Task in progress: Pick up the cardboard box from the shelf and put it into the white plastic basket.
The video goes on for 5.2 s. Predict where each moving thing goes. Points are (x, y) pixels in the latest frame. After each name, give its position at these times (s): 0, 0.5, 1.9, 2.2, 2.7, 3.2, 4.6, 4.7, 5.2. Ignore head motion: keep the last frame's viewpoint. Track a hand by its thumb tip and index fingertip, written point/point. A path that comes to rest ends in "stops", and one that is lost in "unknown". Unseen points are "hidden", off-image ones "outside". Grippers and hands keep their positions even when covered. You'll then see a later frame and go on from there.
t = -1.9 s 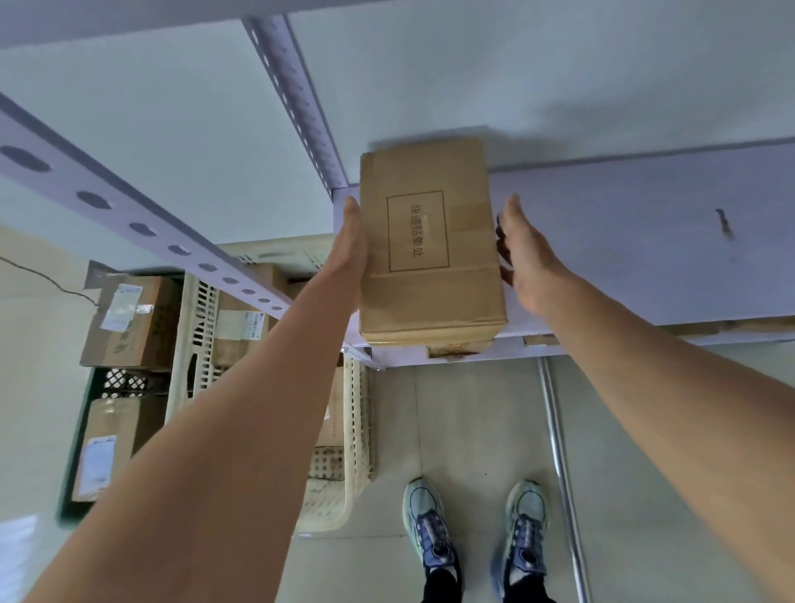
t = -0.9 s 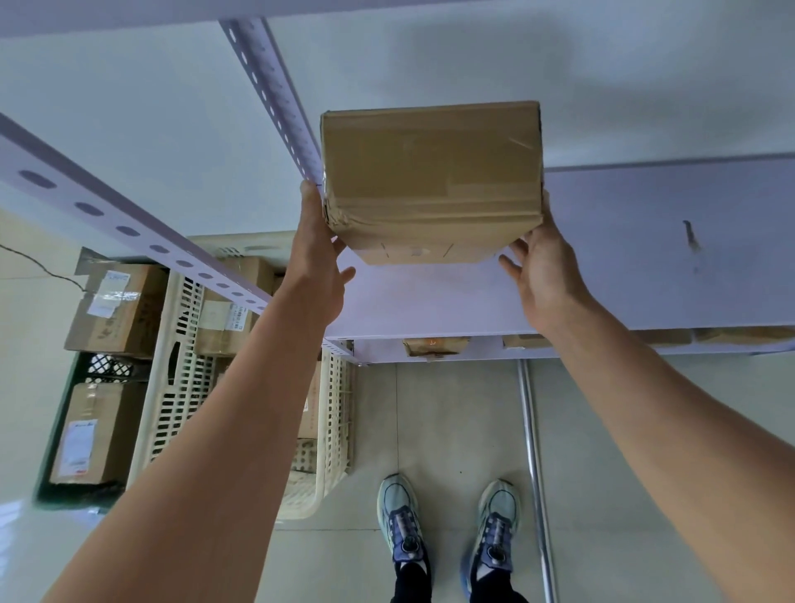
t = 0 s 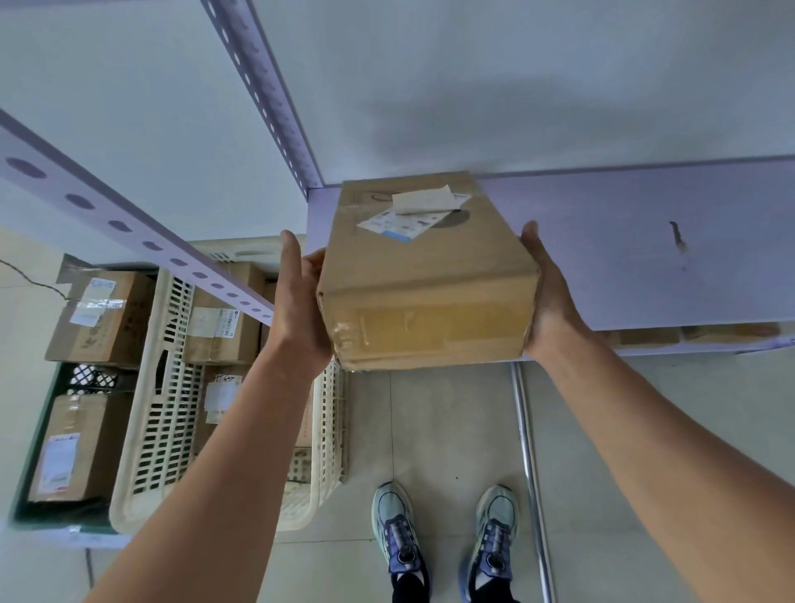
large cardboard box with tilted label and note: (427, 271) (420, 267) (385, 483) (288, 474) (242, 439) (253, 422) (226, 422) (221, 415) (221, 415)
left hand: (289, 235)/(362, 246) (305, 253)/(353, 245) (161, 549)/(230, 514) (99, 511)/(160, 487) (121, 424)/(168, 430) (147, 410)/(166, 412) (136, 426)/(153, 415) (133, 422)/(155, 410) (78, 492)/(170, 426)
right hand: (532, 226)/(475, 241) (508, 246)/(473, 238) (418, 554)/(382, 513) (272, 504)/(273, 479) (230, 427)/(252, 417) (235, 416)/(260, 408) (233, 410)/(251, 401) (228, 409)/(250, 394) (244, 494)/(278, 430)

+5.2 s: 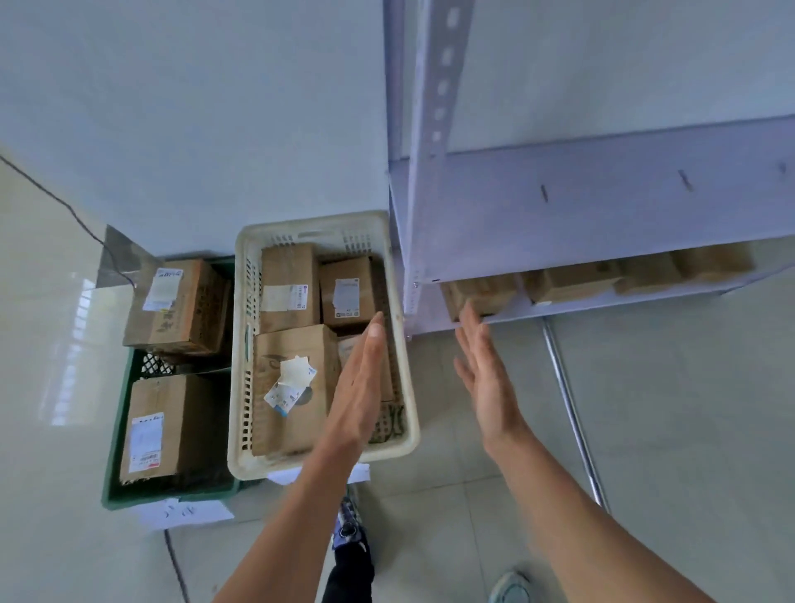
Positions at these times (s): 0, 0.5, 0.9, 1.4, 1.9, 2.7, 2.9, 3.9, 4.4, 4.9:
small cardboard box with orange tape: (715, 261) (715, 261) (715, 261) (715, 261) (715, 261) (715, 261) (715, 261) (733, 243) (737, 253) (738, 261)
left hand: (378, 317)/(382, 305) outside outside outside outside (784, 252)/(748, 263) (742, 246)/(712, 252) (701, 228)/(695, 230) (704, 243)/(708, 250) (711, 244)/(709, 245)
right hand: (479, 322)/(468, 298) outside outside outside outside outside outside (778, 223)/(749, 223) (770, 234)/(753, 242) (774, 240)/(744, 245)

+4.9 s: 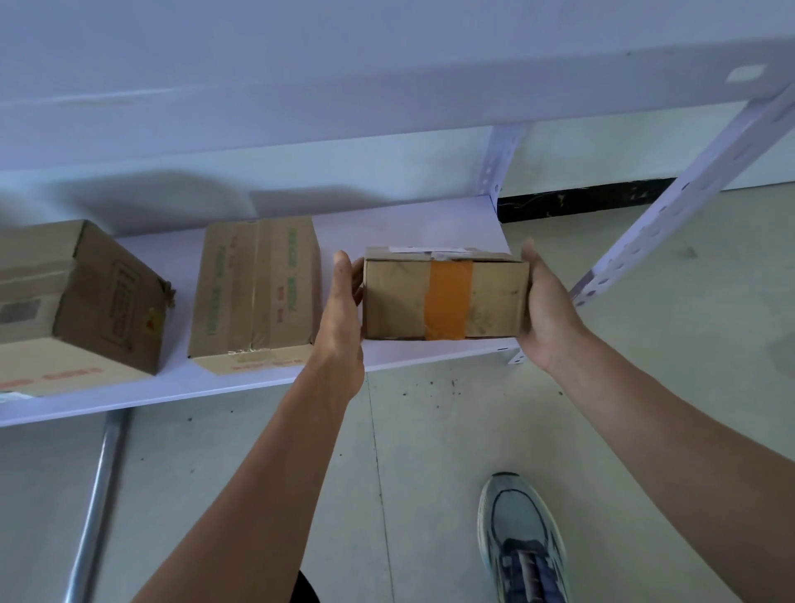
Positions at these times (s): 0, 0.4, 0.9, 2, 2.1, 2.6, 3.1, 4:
small cardboard box with orange tape: (445, 295) (438, 301) (430, 272) (209, 465) outside hidden hidden hidden
left hand: (340, 252)/(379, 258) (354, 261)/(398, 272) (344, 261)/(355, 249) outside/(98, 412) unknown
right hand: (523, 242)/(476, 257) (499, 251)/(489, 248) (508, 249)/(489, 232) (397, 342)/(332, 331) (191, 372)/(202, 321) unknown

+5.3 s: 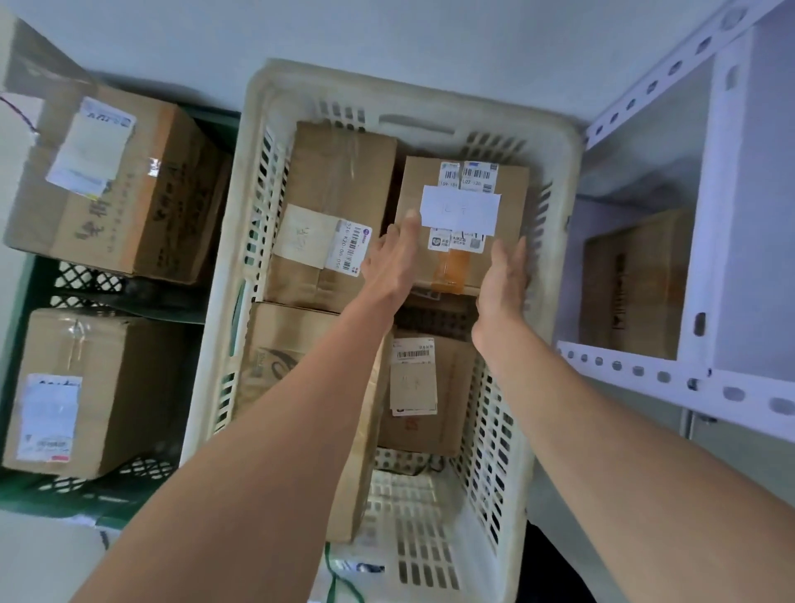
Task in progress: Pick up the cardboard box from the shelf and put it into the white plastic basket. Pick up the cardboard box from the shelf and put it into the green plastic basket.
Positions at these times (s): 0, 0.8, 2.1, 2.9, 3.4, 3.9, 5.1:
small cardboard box with orange tape: (460, 226) (466, 214) (463, 242) (463, 242) (463, 242) hidden hidden
left hand: (413, 215)/(419, 234) (431, 199)/(413, 209) unknown

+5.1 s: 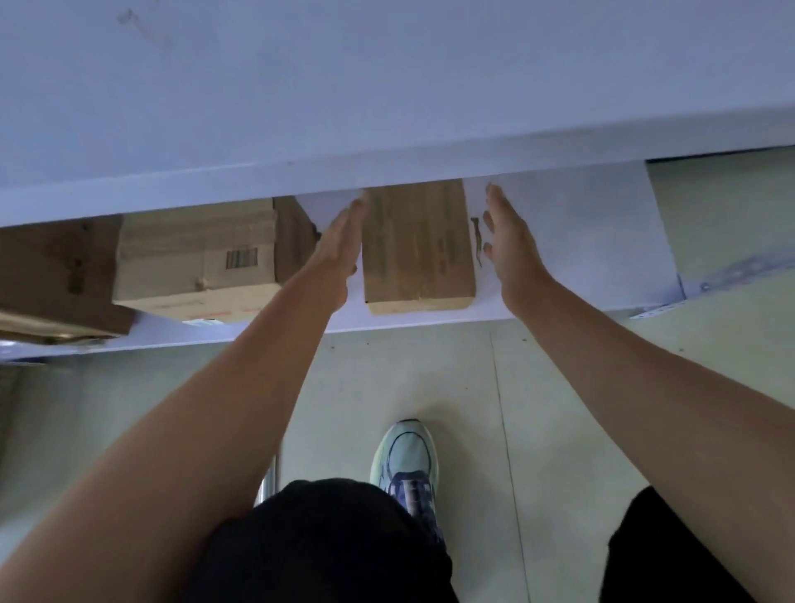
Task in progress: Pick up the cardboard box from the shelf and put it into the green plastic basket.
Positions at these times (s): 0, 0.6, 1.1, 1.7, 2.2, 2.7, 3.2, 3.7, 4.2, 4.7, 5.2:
cardboard box with green print and white label: (417, 245) (418, 222) (410, 203) (417, 241) (423, 244) (427, 241) (418, 354) hidden hidden hidden hidden
left hand: (362, 196)/(359, 211) (338, 185)/(382, 197) (308, 203)/(358, 208) (319, 214)/(377, 218) (349, 245)/(385, 237) (351, 243)/(376, 225) (249, 372)/(320, 315) unknown
right hand: (490, 190)/(489, 190) (496, 193)/(462, 209) (497, 200)/(460, 210) (499, 206)/(466, 233) (481, 231)/(466, 228) (481, 232)/(479, 210) (523, 356)/(501, 298) unknown

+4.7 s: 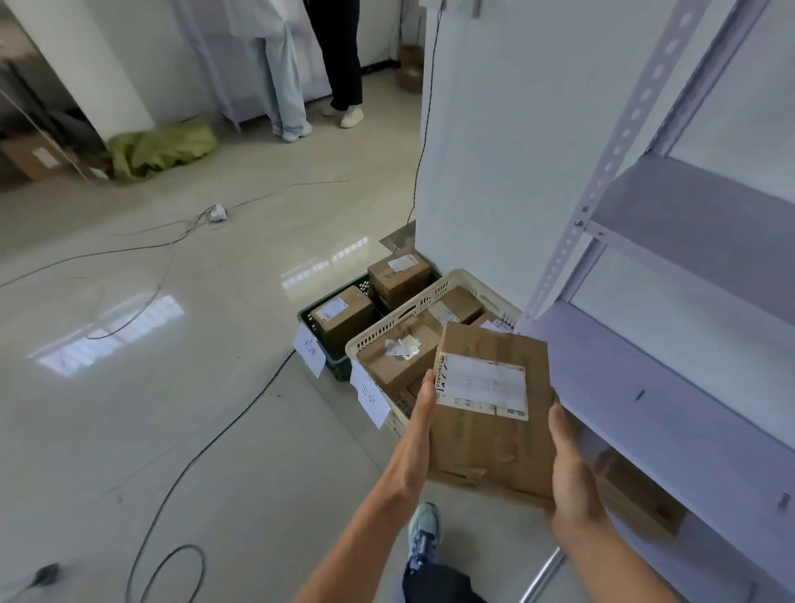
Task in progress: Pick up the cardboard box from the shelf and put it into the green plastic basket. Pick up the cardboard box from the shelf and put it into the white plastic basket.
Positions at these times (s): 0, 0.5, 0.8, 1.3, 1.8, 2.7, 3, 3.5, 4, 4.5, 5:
cardboard box with green print and white label: (492, 413) (389, 321) (361, 303) (328, 297) (338, 301) stops
left hand: (431, 378)/(453, 365) (341, 278)/(362, 289) (326, 254)/(338, 272) (317, 258)/(327, 270) (328, 272)/(335, 279) (344, 239)/(351, 250) (364, 234)/(378, 251) (401, 326)/(425, 345) (522, 388)/(530, 404) (656, 448)/(642, 455) (684, 511)/(657, 504)
right hand: (556, 400)/(541, 385) (414, 291)/(419, 294) (378, 274)/(386, 282) (341, 283)/(351, 296) (345, 288)/(353, 301) (376, 267)/(382, 269) (391, 264)/(402, 268) (446, 388)/(473, 390) (596, 507)/(614, 497) outside outside

